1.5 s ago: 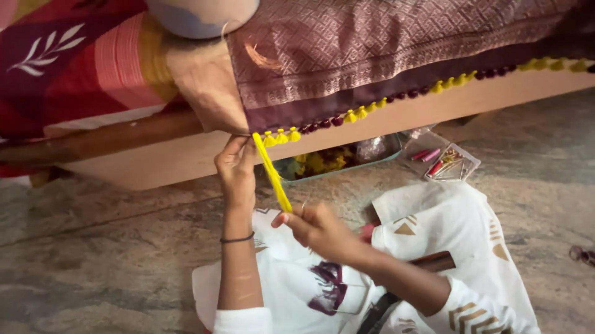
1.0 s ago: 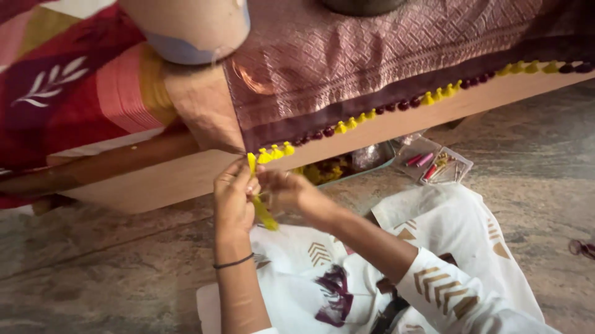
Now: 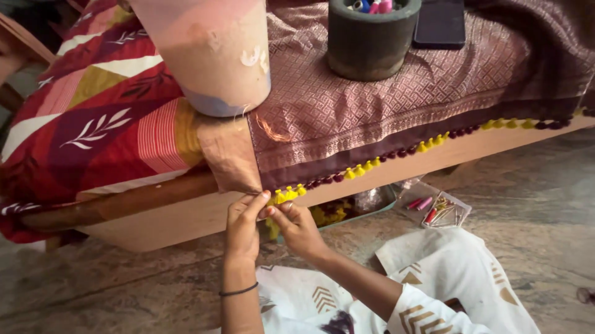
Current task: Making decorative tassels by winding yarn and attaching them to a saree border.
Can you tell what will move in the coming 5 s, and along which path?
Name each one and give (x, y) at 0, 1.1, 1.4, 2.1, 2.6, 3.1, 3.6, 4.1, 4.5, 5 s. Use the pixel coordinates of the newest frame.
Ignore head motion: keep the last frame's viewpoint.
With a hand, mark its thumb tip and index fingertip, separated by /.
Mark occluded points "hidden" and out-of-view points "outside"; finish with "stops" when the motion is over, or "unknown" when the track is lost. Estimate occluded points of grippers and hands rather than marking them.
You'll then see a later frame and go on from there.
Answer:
yellow thread bunch: (271, 213) (256, 244) (249, 238) (258, 238) (257, 237) (266, 244) (260, 244) (265, 241) (265, 256) (260, 238)
brown comb: (453, 305) (453, 305) (453, 305) (453, 305) (374, 310) (280, 276) (290, 279) (298, 256) (309, 275) outside
black-handled scissors: outside outside outside (454, 305) outside stops
left hand: (265, 193)/(271, 198) (238, 218)/(239, 215) (227, 213)/(227, 211) (231, 211)/(233, 211) (244, 210)/(252, 213) (251, 211)/(260, 211) (250, 210)/(258, 212) (259, 219)/(267, 224) stops
right hand: (272, 212)/(266, 217) outside outside (458, 323)/(475, 322) (393, 311)/(381, 305) (301, 241)/(285, 227) (318, 255)/(303, 246) (308, 228)/(297, 224) (309, 253)/(298, 247) outside/(332, 328)

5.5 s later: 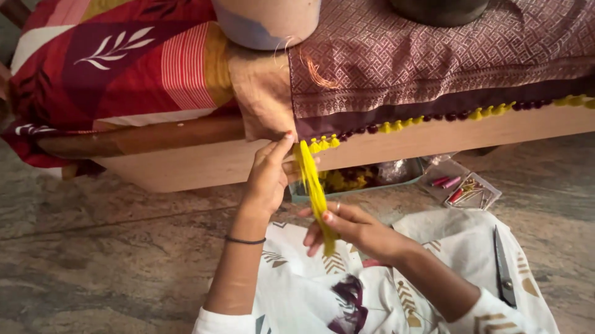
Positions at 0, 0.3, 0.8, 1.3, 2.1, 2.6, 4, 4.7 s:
yellow thread bunch: (316, 195) (318, 175) (322, 144) (323, 147) (301, 186) (301, 176) (310, 188) (291, 183)
left hand: (288, 135)/(299, 144) (285, 133)/(297, 142) (287, 135)/(298, 143) (288, 137)/(301, 146) (286, 135)/(298, 150) (297, 160)/(300, 168) (296, 139)/(299, 149) (277, 149)/(278, 147)
right hand: (323, 216)/(300, 216) (344, 205)/(325, 218) (360, 146)/(340, 171) (362, 156)/(340, 175) (302, 235)/(292, 247) (310, 157)/(303, 154) (307, 158)/(297, 165) (394, 304)/(392, 293)

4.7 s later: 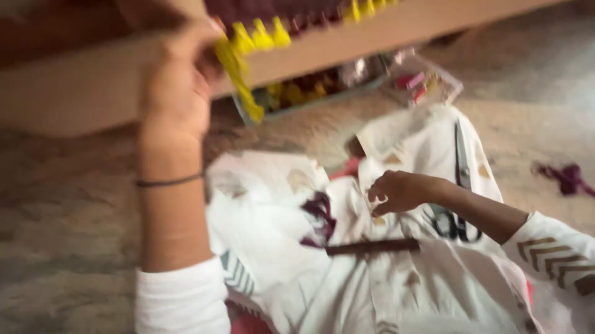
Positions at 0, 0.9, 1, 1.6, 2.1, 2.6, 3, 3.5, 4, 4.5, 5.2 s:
yellow thread bunch: (238, 79) (261, 70) (263, 72) (246, 58) (259, 58) (257, 74) (258, 59) (265, 64) (261, 75) (256, 63) (260, 77)
brown comb: (374, 247) outside outside (304, 47) (339, 27) (328, 115) (375, 219) (375, 219) hidden hidden hidden
left hand: (207, 24)/(209, 23) (237, 2)/(248, 14) (233, 2)/(246, 13) (233, 4)/(246, 21) (252, 6)/(254, 35) (249, 16)/(268, 35) (255, 27)/(272, 39) (250, 38)/(262, 34) (245, 24)/(260, 32) (250, 16)/(255, 22) (235, 20)/(249, 35)
right hand: (369, 207)/(367, 197) (335, 14)/outside (330, 25)/(298, 8) (329, 80)/(317, 58) (321, 36)/(302, 32) (319, 115)/(308, 108) (339, 183)/(326, 170) (253, 3)/(244, 26) (262, 37)/(245, 37) (267, 50)/(258, 29) (253, 40)/(243, 53)

